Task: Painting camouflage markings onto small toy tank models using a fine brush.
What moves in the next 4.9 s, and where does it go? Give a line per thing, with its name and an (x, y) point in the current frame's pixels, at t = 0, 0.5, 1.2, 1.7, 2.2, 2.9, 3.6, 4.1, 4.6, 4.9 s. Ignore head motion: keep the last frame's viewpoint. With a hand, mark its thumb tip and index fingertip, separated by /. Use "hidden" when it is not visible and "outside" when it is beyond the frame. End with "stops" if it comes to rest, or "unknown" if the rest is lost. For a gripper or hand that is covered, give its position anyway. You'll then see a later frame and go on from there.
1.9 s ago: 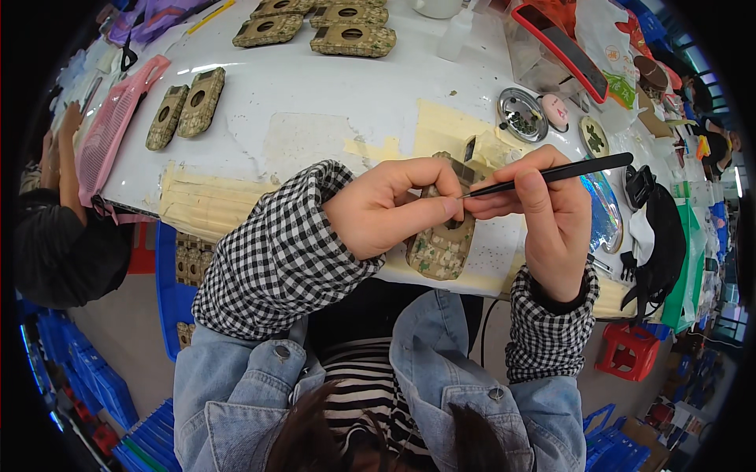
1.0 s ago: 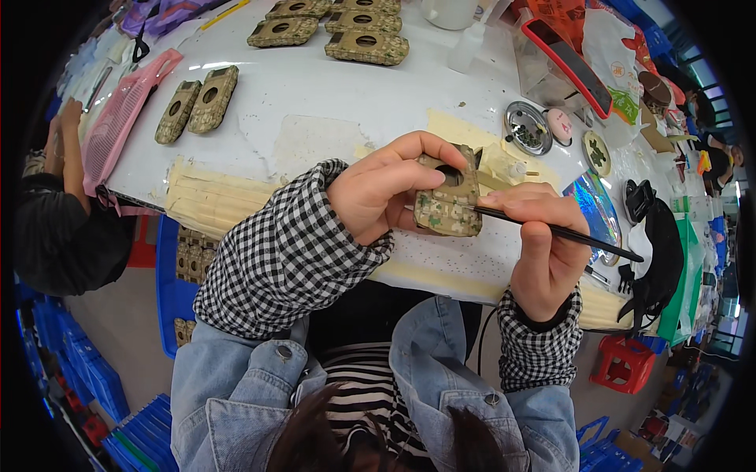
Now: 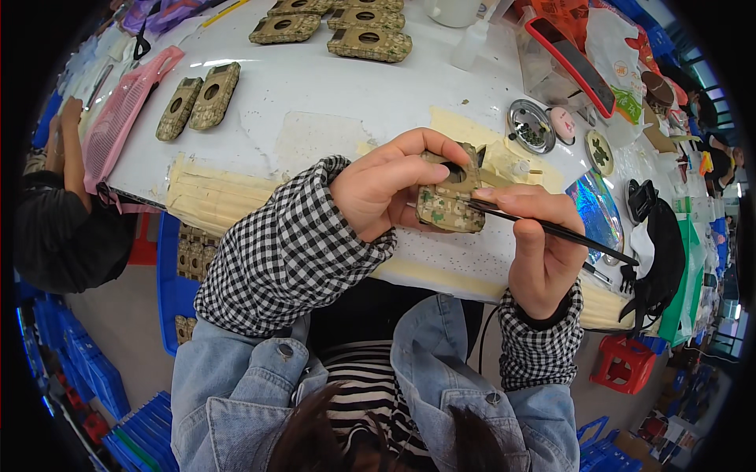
black tweezers: (555, 230) (555, 230) (555, 230) (553, 229) (552, 229) (553, 229) (553, 228) (554, 228) (555, 228) (584, 225)

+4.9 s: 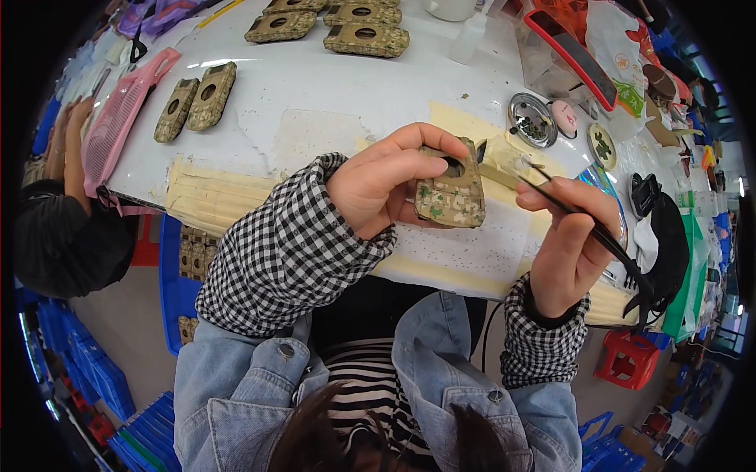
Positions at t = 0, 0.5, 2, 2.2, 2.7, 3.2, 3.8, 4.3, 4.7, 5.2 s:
camouflage toy tank hull: (451, 185) (444, 169) (447, 176) (447, 175) (445, 173) (437, 171) (429, 164) stops
black tweezers: (587, 221) (569, 206) (553, 214) (552, 214) (571, 201) (559, 270) stops
small needle-tipped applicator stick: (534, 165) (536, 166) (505, 178) (505, 177) (542, 162) (531, 167) stops
left hand: (437, 160)/(460, 154) (416, 124)/(451, 116) (423, 130)/(452, 120) (425, 131)/(451, 120) (422, 128)/(440, 111) (408, 123)/(432, 115) (402, 119)/(433, 111) stops
right hand: (564, 214)/(553, 189) (545, 175)/(557, 162) (525, 180)/(518, 176) (525, 180)/(520, 175) (556, 160)/(564, 159) (539, 257)/(561, 224) (540, 259)/(532, 254) stops

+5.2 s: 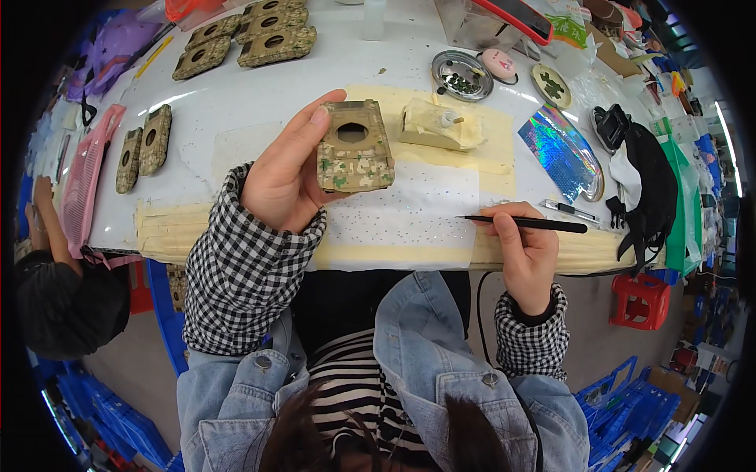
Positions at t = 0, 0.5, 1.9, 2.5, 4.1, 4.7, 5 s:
camouflage toy tank hull: (354, 146) (356, 148) hidden (370, 149) hidden (369, 148) (367, 148)
black tweezers: (523, 221) (536, 211) (493, 167) (497, 170) (490, 191) stops
right hand: (498, 215)/(487, 215) (513, 204)/(497, 201) (465, 150)/(438, 151) (474, 155)/(445, 147) (439, 178)/(432, 159) stops

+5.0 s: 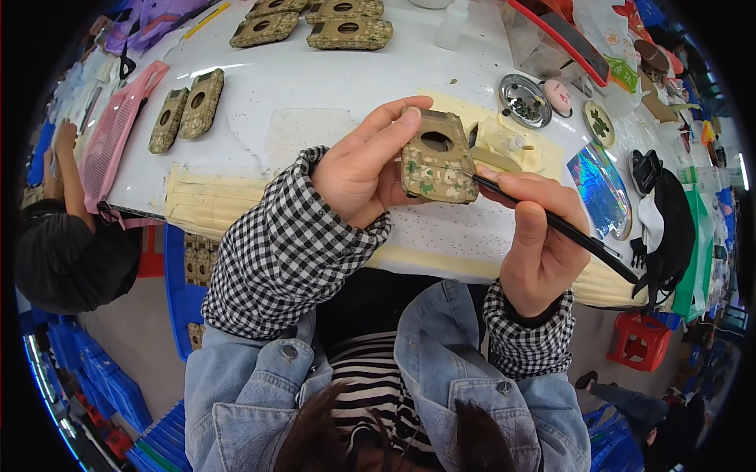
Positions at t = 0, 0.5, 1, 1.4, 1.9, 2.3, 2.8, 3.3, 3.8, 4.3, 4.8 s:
camouflage toy tank hull: (437, 156) (438, 156) (439, 157) (439, 157) (438, 158) (430, 154) (431, 153) (436, 161) (435, 161) (435, 162) (408, 125)
black tweezers: (556, 222) (556, 222) (556, 222) (560, 219) (565, 216) (590, 212) (565, 186) (559, 192) (554, 190) (592, 195) (575, 196)
small needle-tipped applicator stick: (524, 146) (524, 146) (524, 146) (524, 146) (524, 146) (524, 146) (531, 144) (508, 158) (501, 158) (554, 147) (529, 144)
left hand: (402, 110)/(434, 109) (401, 110)/(434, 109) (403, 113)/(433, 110) (403, 112)/(435, 110) (403, 114)/(431, 110) (395, 108)/(426, 105) (394, 108)/(431, 108) (402, 112)/(439, 114) (402, 114)/(438, 115) (400, 112)/(437, 110) (361, 88)/(409, 86)

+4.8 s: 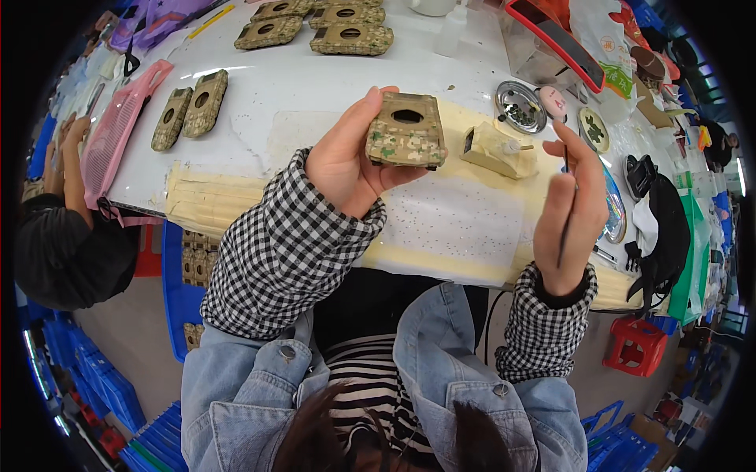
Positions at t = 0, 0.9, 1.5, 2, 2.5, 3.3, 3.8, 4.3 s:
black tweezers: (568, 198) (489, 229) (487, 227) (487, 227) (490, 222) (495, 222) (491, 223) hidden
right hand: (533, 162)/(556, 138) (455, 222)/(455, 210) (453, 222)/(454, 207) (453, 219)/(453, 208) (454, 217)/(455, 205) (460, 215)/(460, 205) (458, 219)/(456, 212) unknown

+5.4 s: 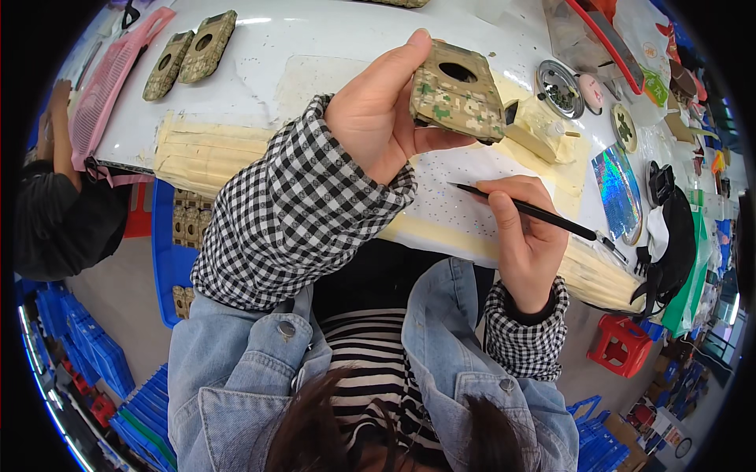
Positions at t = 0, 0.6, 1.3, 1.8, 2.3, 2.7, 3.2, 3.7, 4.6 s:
camouflage toy tank hull: (457, 90) (457, 90) (458, 90) (458, 90) (457, 90) (463, 112) (483, 168) (483, 173) (480, 163)
black tweezers: (524, 208) (525, 209) (524, 215) (525, 213) (526, 211) (582, 230) (572, 257) (554, 242) (600, 219)
left hand: (408, 37)/(471, 55) (409, 36)/(473, 57) (409, 34)/(472, 57) (409, 35)/(470, 59) (411, 31)/(470, 61) (433, 68)/(459, 64) (481, 124)/(493, 144) (486, 133)/(495, 148) (482, 141)/(486, 149)

